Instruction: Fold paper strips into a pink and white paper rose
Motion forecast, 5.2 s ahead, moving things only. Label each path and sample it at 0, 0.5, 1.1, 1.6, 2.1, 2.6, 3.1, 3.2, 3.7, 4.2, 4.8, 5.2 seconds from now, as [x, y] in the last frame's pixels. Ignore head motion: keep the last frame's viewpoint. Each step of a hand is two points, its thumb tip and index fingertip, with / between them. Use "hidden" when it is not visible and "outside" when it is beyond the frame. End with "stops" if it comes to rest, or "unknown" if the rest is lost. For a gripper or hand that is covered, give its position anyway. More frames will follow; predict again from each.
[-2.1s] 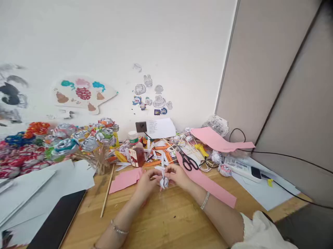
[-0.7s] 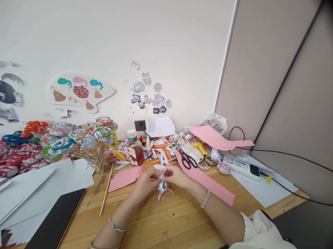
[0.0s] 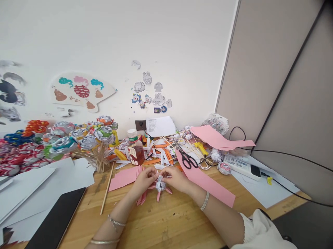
pink and white paper rose: [161, 185] [161, 185] [159, 182] [157, 182] [158, 181] [158, 181] [158, 177] [158, 175] [159, 171] [161, 173] [155, 174] [156, 173]
left hand: [162, 174]/[157, 177] [162, 174]/[157, 176] [160, 171]/[156, 174] [158, 169]/[154, 173] [158, 170]/[155, 174] [158, 168]/[155, 173] [157, 166]/[154, 170] [157, 165]/[154, 168] [162, 172]/[160, 163] [160, 172]/[162, 169] [157, 170]/[158, 173] [156, 171]/[155, 176]
right hand: [161, 180]/[159, 178] [163, 179]/[159, 180] [159, 177]/[156, 180] [157, 186]/[154, 183] [158, 182]/[156, 183] [158, 181]/[156, 183] [163, 174]/[159, 174] [169, 165]/[165, 162] [165, 166]/[164, 168] [163, 169]/[161, 172] [160, 171]/[159, 175] [160, 171]/[159, 176]

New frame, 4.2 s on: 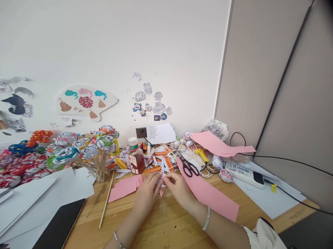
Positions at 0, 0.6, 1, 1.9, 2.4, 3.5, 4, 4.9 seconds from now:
pink and white paper rose: [161, 182] [156, 183] [156, 182] [153, 182] [151, 181] [158, 182] stops
thin wooden stick: hidden hidden hidden [177, 164] [187, 176] [191, 186] [190, 188] [192, 190]
left hand: [161, 180]/[163, 177] [158, 179]/[159, 181] [157, 180]/[156, 185] [157, 181]/[156, 174] [155, 179]/[154, 172] [161, 184]/[162, 177] stops
right hand: [164, 178]/[162, 181] [161, 180]/[160, 184] [161, 180]/[160, 185] [174, 173]/[168, 166] [163, 179]/[162, 179] [164, 179]/[162, 183] [165, 178]/[163, 182] [165, 181]/[161, 183]

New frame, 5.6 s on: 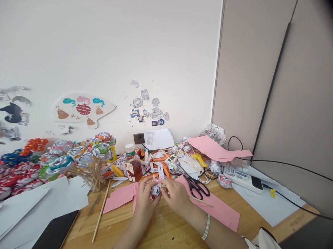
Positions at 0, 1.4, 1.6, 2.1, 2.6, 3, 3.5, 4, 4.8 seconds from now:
right hand: [163, 186]/[160, 185] [163, 189]/[160, 190] [163, 189]/[160, 189] [163, 188]/[160, 184] [164, 188]/[162, 191] [164, 187]/[162, 190] [164, 186]/[165, 193] [166, 185]/[164, 191] [164, 186]/[162, 191]

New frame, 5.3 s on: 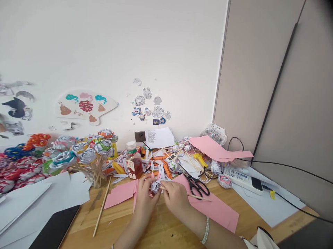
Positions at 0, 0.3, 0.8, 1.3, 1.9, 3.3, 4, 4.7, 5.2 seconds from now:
thin wooden stick: [187, 194] [185, 195] [188, 190] [186, 191] [189, 196] [188, 189] [187, 187] [188, 189] [190, 187]
right hand: [166, 188]/[159, 185] [163, 192]/[156, 184] [167, 181]/[164, 178] [163, 186]/[159, 186] [165, 184]/[161, 181] [165, 184]/[163, 184] [164, 184]/[164, 189] stops

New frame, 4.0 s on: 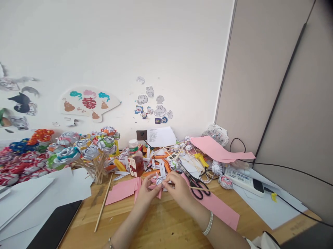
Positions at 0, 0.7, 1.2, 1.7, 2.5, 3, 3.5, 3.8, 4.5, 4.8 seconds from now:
right hand: [165, 182]/[165, 188] [165, 183]/[164, 185] [165, 182]/[164, 185] [165, 182]/[163, 187] [166, 183]/[164, 186] [166, 184]/[164, 186] [164, 186]/[164, 187] [163, 187]/[163, 187] [170, 176]/[168, 177] [167, 179]/[165, 183]

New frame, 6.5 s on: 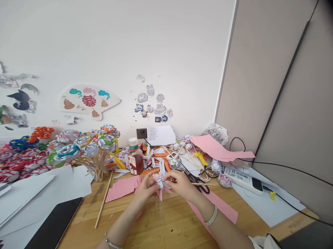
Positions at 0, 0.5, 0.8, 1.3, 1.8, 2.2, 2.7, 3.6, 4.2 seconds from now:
right hand: [167, 182]/[163, 182] [167, 182]/[164, 186] [165, 183]/[165, 186] [167, 184]/[166, 185] [167, 183]/[164, 184] [166, 181]/[165, 184] [166, 181]/[166, 185] [167, 182]/[166, 186] [166, 182]/[168, 187]

